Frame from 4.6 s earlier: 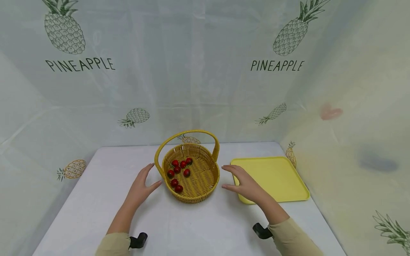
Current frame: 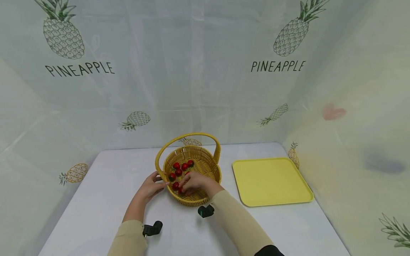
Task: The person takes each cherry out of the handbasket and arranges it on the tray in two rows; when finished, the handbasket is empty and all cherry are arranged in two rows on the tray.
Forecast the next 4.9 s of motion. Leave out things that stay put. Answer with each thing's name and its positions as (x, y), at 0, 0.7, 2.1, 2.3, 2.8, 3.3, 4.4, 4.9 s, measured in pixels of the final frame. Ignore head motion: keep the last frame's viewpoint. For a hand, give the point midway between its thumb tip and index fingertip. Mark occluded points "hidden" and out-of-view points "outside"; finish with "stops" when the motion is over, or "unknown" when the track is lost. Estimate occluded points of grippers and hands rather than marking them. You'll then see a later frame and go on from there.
red cherry: (181, 191) (198, 181) (237, 169) stops
right hand: (180, 192) (196, 183) (238, 173) stops

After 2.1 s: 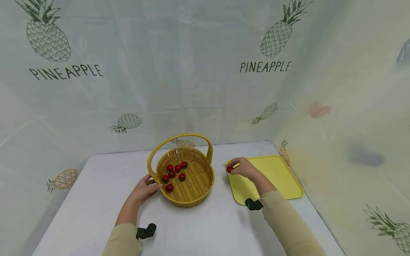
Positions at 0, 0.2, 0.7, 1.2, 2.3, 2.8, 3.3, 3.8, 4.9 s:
right hand: (230, 172) (232, 171) (233, 170) (233, 172) (232, 173) (233, 172) (223, 174) (208, 177) (183, 179)

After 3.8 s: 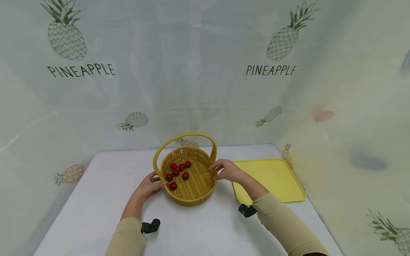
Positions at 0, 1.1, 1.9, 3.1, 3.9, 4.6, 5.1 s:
red cherry: (185, 176) (185, 176) (185, 176) (192, 178) (212, 181) (231, 172) (240, 168)
right hand: (212, 177) (187, 178) (185, 178) (192, 181) (212, 183) (232, 172) (243, 168)

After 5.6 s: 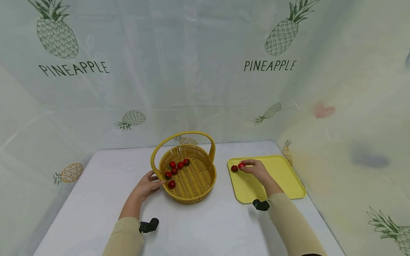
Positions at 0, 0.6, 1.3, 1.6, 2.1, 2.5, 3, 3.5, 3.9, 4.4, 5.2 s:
right hand: (244, 167) (245, 169) (243, 168) (243, 168) (247, 166) (244, 168) (243, 169) (244, 163) (232, 166) (211, 173) (184, 184)

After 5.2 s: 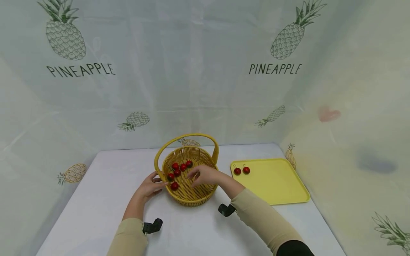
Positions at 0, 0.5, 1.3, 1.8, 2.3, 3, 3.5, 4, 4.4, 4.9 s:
red cherry: (174, 186) (174, 186) (174, 186) (173, 187) (175, 189) (182, 185) (190, 183) (203, 179) (216, 176) (231, 176)
right hand: (188, 186) (180, 186) (176, 189) (173, 191) (174, 193) (181, 189) (188, 187) (203, 183) (215, 181) (230, 181)

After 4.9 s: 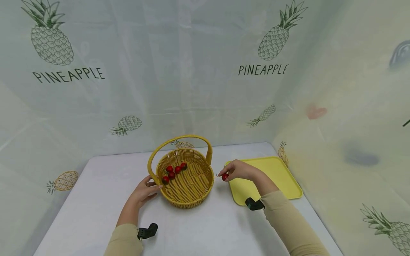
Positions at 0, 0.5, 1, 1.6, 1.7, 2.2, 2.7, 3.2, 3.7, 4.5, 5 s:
red cherry: (225, 176) (238, 180) (246, 172) (248, 169) (249, 169) (249, 168) (248, 167) (248, 167) (248, 168) (248, 169) hidden
right hand: (224, 181) (239, 182) (246, 175) (250, 172) (250, 171) (251, 170) (250, 170) (250, 170) (250, 170) (248, 168) (240, 170)

